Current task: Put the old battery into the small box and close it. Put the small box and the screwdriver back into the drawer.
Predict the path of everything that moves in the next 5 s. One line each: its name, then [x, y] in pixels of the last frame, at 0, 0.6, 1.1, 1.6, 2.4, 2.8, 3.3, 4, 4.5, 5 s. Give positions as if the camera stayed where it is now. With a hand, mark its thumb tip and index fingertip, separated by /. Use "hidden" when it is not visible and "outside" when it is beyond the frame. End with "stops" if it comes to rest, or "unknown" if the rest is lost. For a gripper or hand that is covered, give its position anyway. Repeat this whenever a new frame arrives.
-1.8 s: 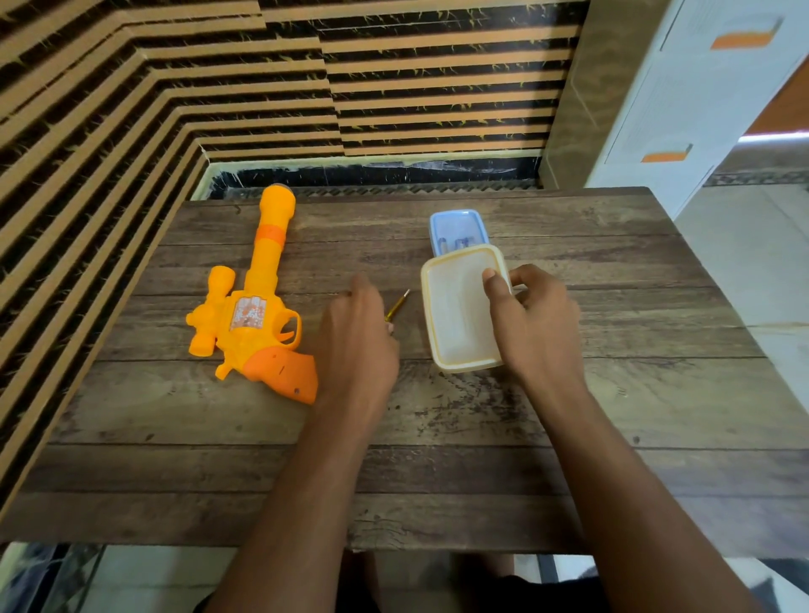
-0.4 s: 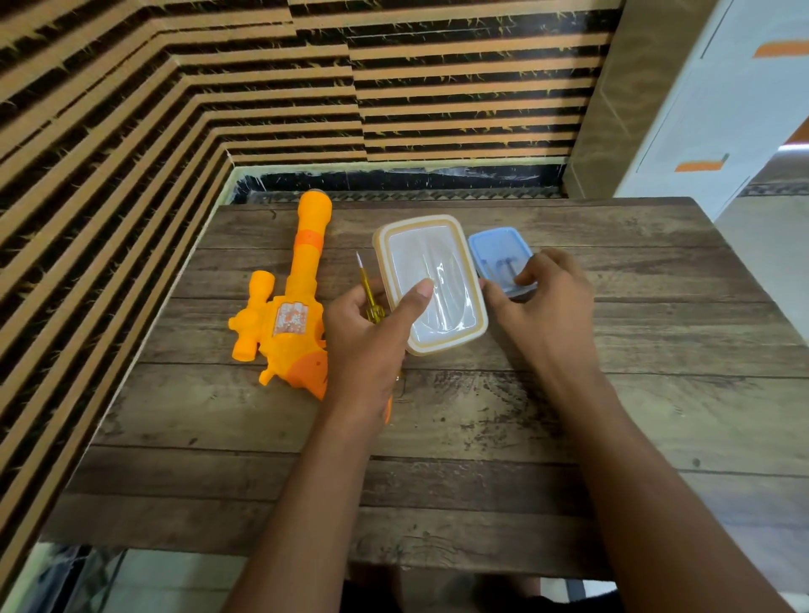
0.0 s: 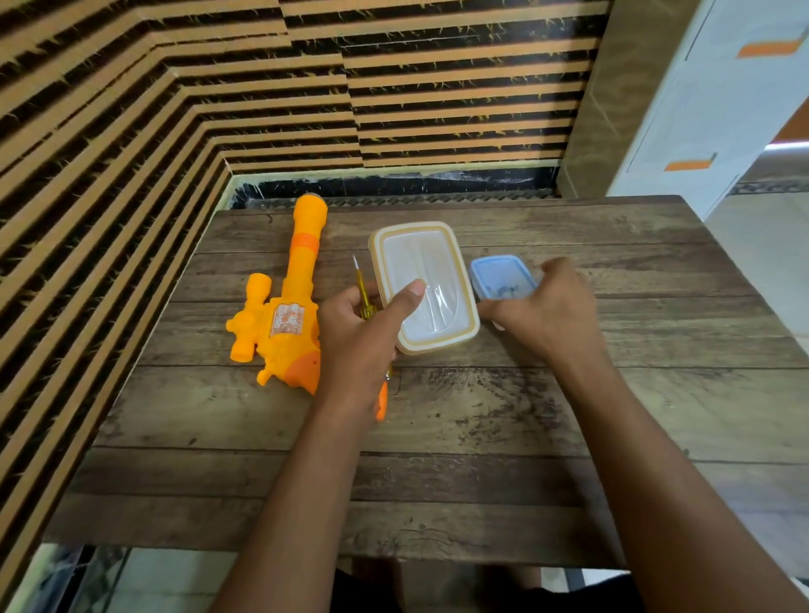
cream-rimmed plastic box: [425, 286] [441, 267] [460, 167] hidden hidden hidden hidden outside outside outside
small blue box with batteries: [503, 283] [564, 282] [583, 166] hidden hidden hidden hidden outside outside outside
yellow screwdriver: [364, 298] [380, 317] [389, 206] outside hidden hidden hidden outside outside outside
left hand: [416, 286]/[407, 287] [432, 266]/[427, 287] [446, 161]/[439, 177] unknown
right hand: [478, 300]/[536, 277] [537, 307]/[571, 287] [588, 165]/[582, 161] unknown

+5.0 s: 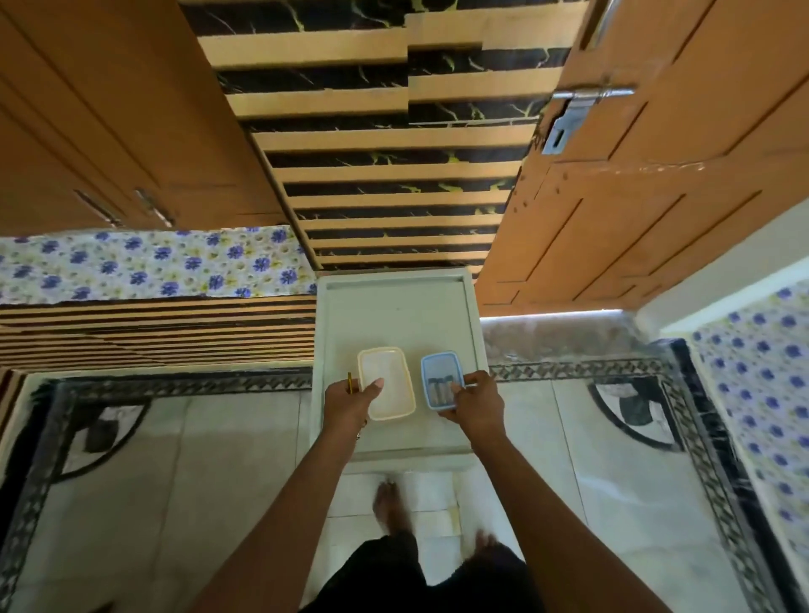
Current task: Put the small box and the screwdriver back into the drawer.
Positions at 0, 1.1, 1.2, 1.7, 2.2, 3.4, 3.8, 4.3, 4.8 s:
ribbed white drawer door with orange handle: [401, 467] [401, 467] [401, 467] [401, 467] [413, 466] [403, 545] [402, 534] [396, 517] [400, 558]
left hand: [381, 382]/[364, 397] [351, 391]/[336, 388] [344, 403]/[332, 395] [341, 480]/[326, 448] [351, 471]/[326, 444] [338, 472]/[328, 447] [338, 472]/[329, 447] [337, 471]/[329, 451] [378, 395]/[357, 388]
right hand: [457, 391]/[464, 387] [459, 420]/[473, 405] [460, 433]/[467, 422] [445, 545]/[445, 535] [409, 514]/[404, 486] [408, 505]/[419, 506] [415, 558]/[421, 538] [411, 490]/[430, 481] [450, 382]/[459, 386]

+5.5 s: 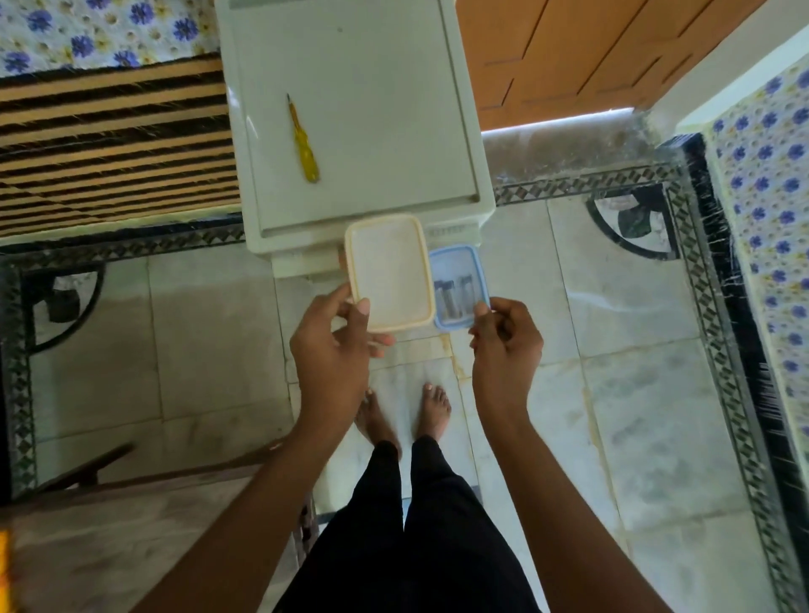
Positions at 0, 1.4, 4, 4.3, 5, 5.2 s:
small blue box with batteries: [458, 287] [423, 257] hidden hidden hidden hidden
ribbed white drawer door with orange handle: [331, 260] [331, 260] [331, 260] [331, 260] [339, 265] [347, 277]
left hand: [360, 302]/[358, 283] [357, 269]/[357, 273] unknown
right hand: [484, 308]/[481, 310] [431, 268]/[433, 269] [388, 214]/[389, 192] [388, 216]/[387, 200] [384, 272]/[382, 254] [371, 293]/[387, 290]

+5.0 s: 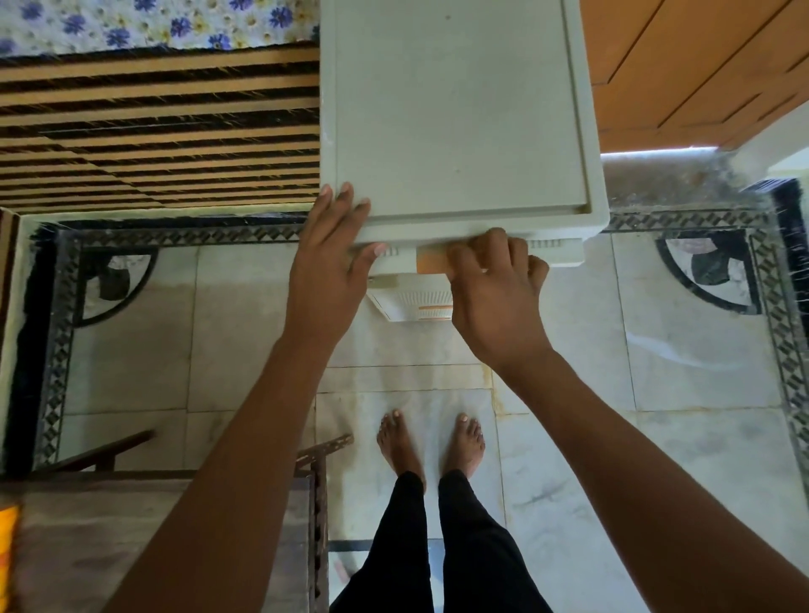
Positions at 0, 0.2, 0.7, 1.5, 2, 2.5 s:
ribbed white drawer door with orange handle: [458, 255] [466, 275] [466, 331] [437, 269] stops
left hand: [375, 241]/[358, 202] [375, 240]/[358, 201] [377, 244]/[359, 204] [359, 249]/[351, 199] [372, 232]/[352, 200] [359, 247]/[351, 196]
right hand: [465, 281]/[465, 261] [451, 303]/[466, 303] [465, 379]/[487, 401] [445, 318]/[447, 289] [439, 324]/[437, 278] [445, 337]/[439, 312]

